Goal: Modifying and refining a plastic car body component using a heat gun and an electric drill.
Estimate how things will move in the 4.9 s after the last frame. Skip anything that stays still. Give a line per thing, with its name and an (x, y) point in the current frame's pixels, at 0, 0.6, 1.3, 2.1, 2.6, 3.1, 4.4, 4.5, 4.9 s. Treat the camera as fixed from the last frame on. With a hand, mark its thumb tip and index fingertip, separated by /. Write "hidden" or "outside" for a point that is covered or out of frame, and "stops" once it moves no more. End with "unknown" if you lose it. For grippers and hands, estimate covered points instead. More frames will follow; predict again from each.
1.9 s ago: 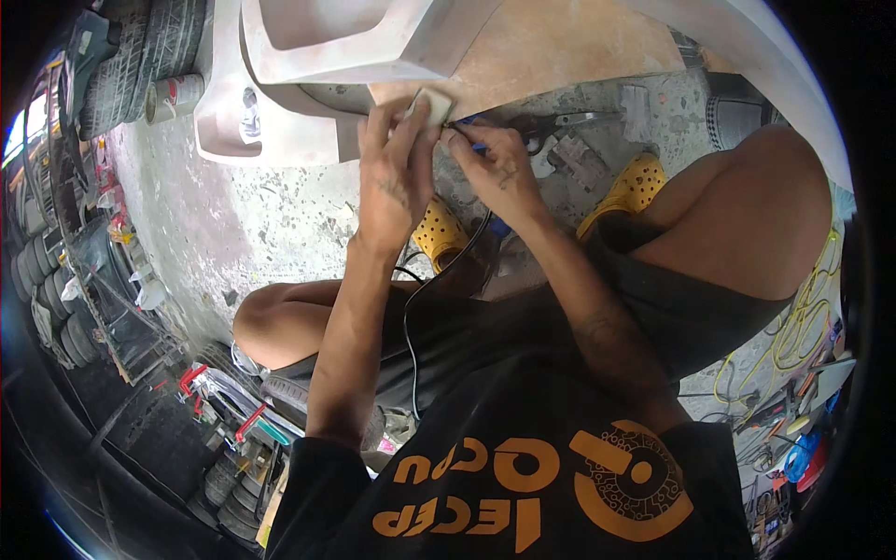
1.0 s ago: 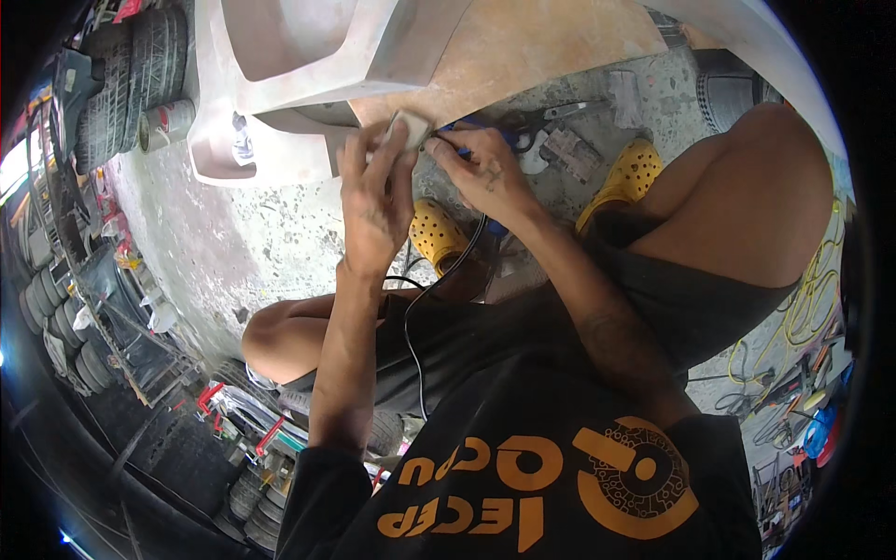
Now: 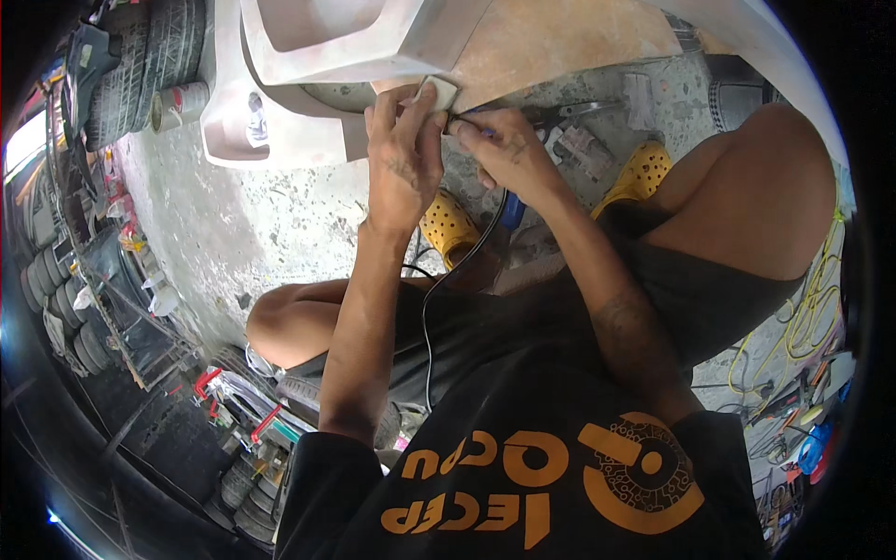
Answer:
white sharpening stone block: (438, 95) (401, 123) (439, 93) (434, 101) (413, 138) (428, 132) (372, 225) (369, 225) (372, 217)
black power plug with cord: (462, 123) (452, 130) (464, 124) (461, 129) (458, 129) (463, 135) (417, 277) (414, 240) (458, 233)
left hand: (433, 116)/(435, 86) (404, 139)/(397, 117) (437, 113)/(435, 86) (435, 127)/(430, 96) (418, 158)/(410, 131) (432, 156)/(426, 124) (382, 244)/(364, 221) (379, 246)/(363, 223) (376, 237)/(363, 218)
right hand: (455, 129)/(454, 150) (448, 132)/(445, 136) (453, 126)/(451, 137) (450, 140)/(450, 153) (453, 129)/(451, 140) (451, 135)/(449, 149) (421, 285)/(382, 260) (425, 248)/(412, 208) (469, 215)/(425, 225)

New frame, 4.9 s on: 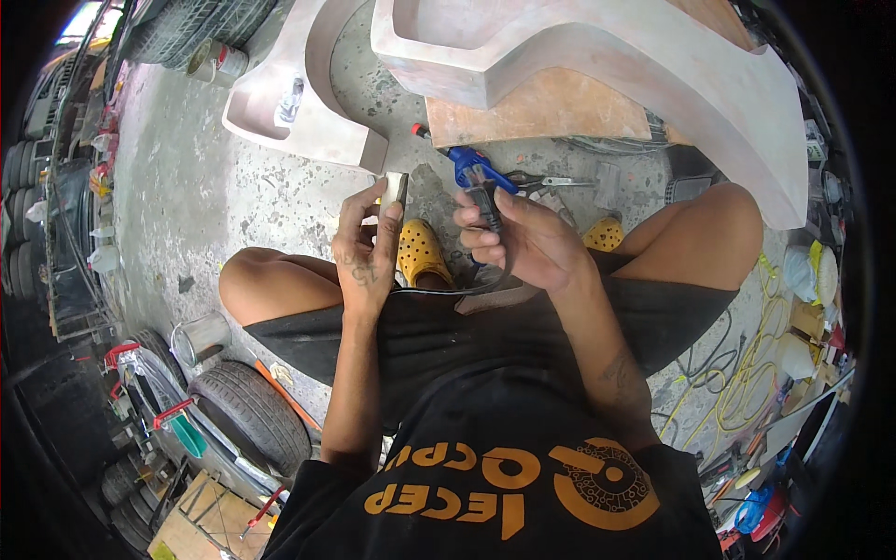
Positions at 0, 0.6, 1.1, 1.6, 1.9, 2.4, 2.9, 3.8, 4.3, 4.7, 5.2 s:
white sharpening stone block: (395, 190) (423, 142) (432, 142) (460, 140) (466, 133) (466, 124) (460, 122) (461, 139) (441, 133) (454, 149) (454, 143)
black power plug with cord: (483, 200) (478, 155) (476, 152) (477, 156) (478, 157) (476, 153) (472, 152) stops
left hand: (394, 207)/(385, 191) (423, 158)/(414, 139) (431, 159)/(424, 140) (453, 156)/(454, 130) (459, 147)/(465, 123) (458, 140)/(464, 118) (454, 136)/(457, 114) (454, 155)/(459, 135) (442, 147)/(436, 128) (456, 167)/(455, 144) (453, 153)/(454, 135)
right hand: (499, 184)/(457, 191) (473, 156)/(471, 173) (469, 155)/(469, 166) (471, 157)/(469, 171) (471, 155)/(466, 170) (470, 149)/(462, 159) (468, 154)/(463, 162) stops

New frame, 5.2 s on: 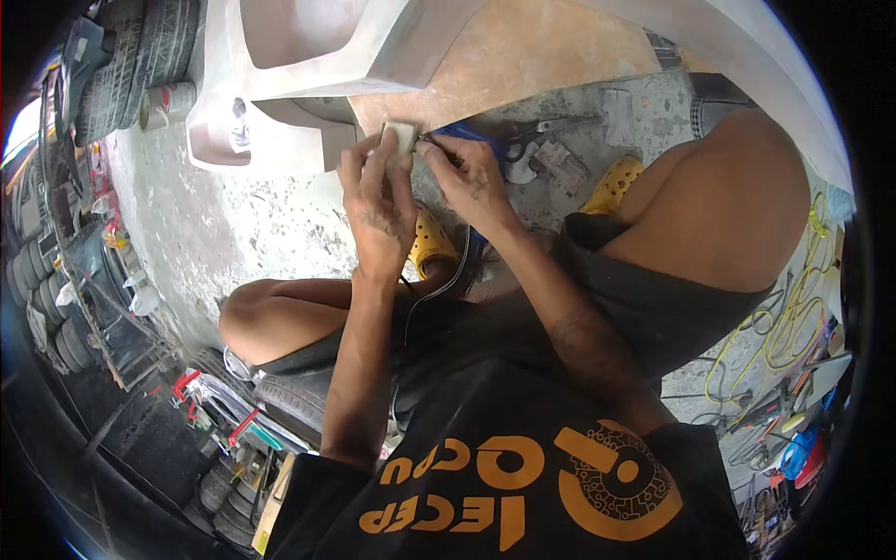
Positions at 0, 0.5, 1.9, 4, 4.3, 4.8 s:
white sharpening stone block: (399, 139) (401, 127) (401, 138) (402, 120) (371, 156) (400, 124)
left hand: (401, 150)/(395, 128) (404, 151)/(395, 122) (402, 153)/(400, 130) (401, 140)/(397, 112) (378, 181)/(366, 152) (401, 147)/(395, 116)

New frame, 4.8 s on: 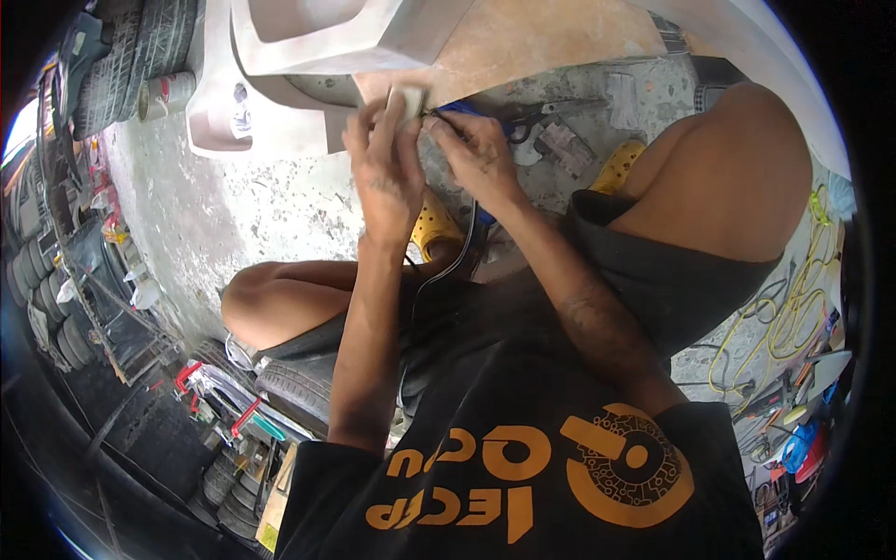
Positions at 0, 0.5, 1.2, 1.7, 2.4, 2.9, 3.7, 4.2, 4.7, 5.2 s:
white sharpening stone block: (407, 104) (388, 102) (406, 103) (384, 125) (328, 178) (344, 206) (337, 306) (348, 328) stops
black power plug with cord: (437, 120) (435, 121) (438, 120) (440, 116) (446, 136) (431, 259) (588, 218) (581, 193) (509, 257) (466, 507)
yellow cube extension socket: hidden hidden hidden hidden hidden hidden (366, 275) (363, 275) (365, 278) (210, 298)
left hand: (408, 126)/(403, 95) (394, 123)/(385, 96) (408, 122)/(404, 93) (393, 138)/(381, 114) (345, 175)/(333, 157) (370, 184)/(355, 166) (344, 276)/(340, 277) (363, 269)/(349, 275) (386, 259)/(396, 253) (230, 312)/(227, 296)
right hand: (432, 120)/(428, 131) (429, 117)/(425, 127) (430, 120)/(426, 127) (432, 116)/(429, 132) (441, 128)/(417, 136) (438, 227)/(381, 219) (627, 169)/(596, 185) (585, 160)/(540, 141) (515, 248)/(480, 192) (454, 517)/(427, 501)

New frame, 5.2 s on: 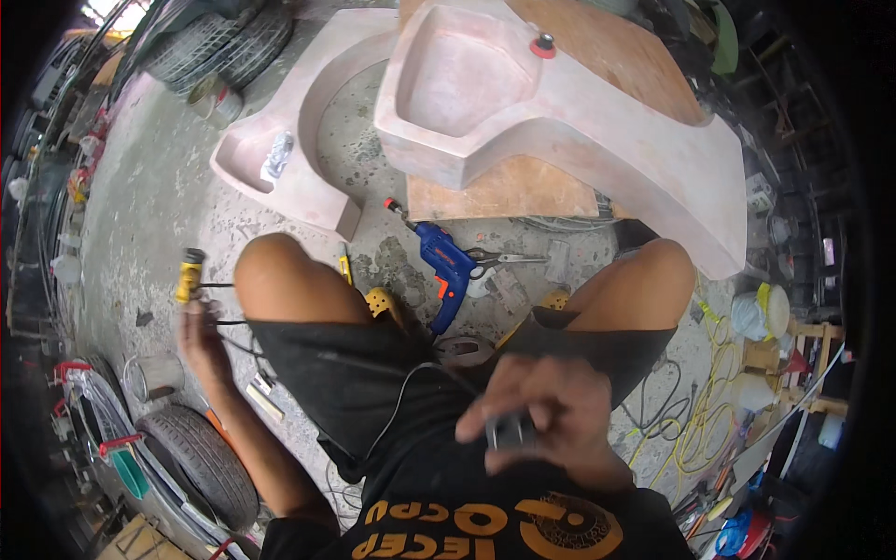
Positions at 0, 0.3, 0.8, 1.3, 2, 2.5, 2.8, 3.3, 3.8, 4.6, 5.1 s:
black power plug with cord: (510, 427) (511, 280) (539, 264) (558, 312) (488, 290) (509, 307) (507, 310) (502, 320) (499, 332) (509, 320) (543, 304)
yellow cube extension socket: (189, 277) (216, 125) (498, 202) (516, 270) (549, 285) (544, 280) (542, 280) (548, 285) (555, 298) (580, 271) (576, 272)
left hand: (193, 306)/(194, 293) (154, 196)/(180, 161) (356, 217)/(371, 227) (532, 362)/(531, 323) (480, 305)/(474, 295) (501, 301)/(488, 334) (503, 299)/(487, 340) (511, 323)/(489, 362) (512, 339)/(502, 367) (508, 333)/(504, 333) (541, 326)/(528, 307)
right hand: (480, 471)/(482, 413) (496, 297)/(491, 264) (553, 273)/(522, 254) (557, 335)/(524, 282) (588, 283)/(536, 252) (586, 292)/(540, 248) (573, 296)/(537, 253) (557, 310)/(538, 259) (548, 335)/(544, 269) (610, 296)/(555, 252) (599, 292)/(549, 257)

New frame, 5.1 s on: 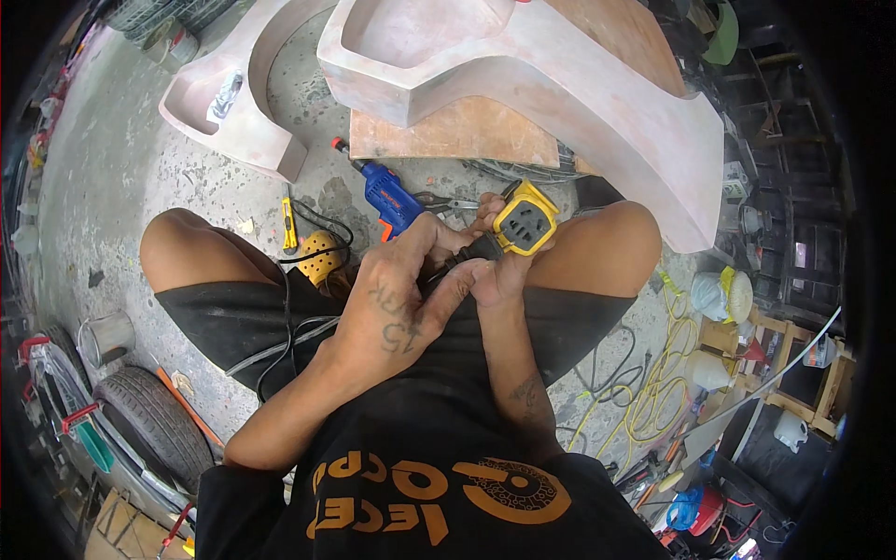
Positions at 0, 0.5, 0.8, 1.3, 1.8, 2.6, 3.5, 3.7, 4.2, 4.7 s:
black power plug with cord: (480, 249) (479, 248) (464, 248) (474, 242) (455, 242) (431, 221) (470, 278) (468, 270) stops
yellow cube extension socket: (525, 220) (516, 221) (513, 217) (507, 215) (496, 215) (477, 208) (500, 236) (492, 231) stops
left hand: (477, 274)/(462, 252) (473, 275)/(453, 256) (455, 270)/(435, 254) (470, 268)/(451, 245) (449, 263)/(433, 243) (431, 228)/(405, 230) (470, 295)/(455, 284) (466, 290)/(452, 281) (472, 286)/(458, 286) (470, 284)/(454, 283)
right hand: (549, 243)/(496, 201) (542, 241)/(485, 197) (545, 238)/(488, 192) (539, 238)/(482, 193) (510, 247)/(483, 192) (477, 218)/(469, 193) (554, 207)/(509, 208) (536, 200)/(496, 203) (546, 212)/(502, 208) (549, 209)/(502, 207)

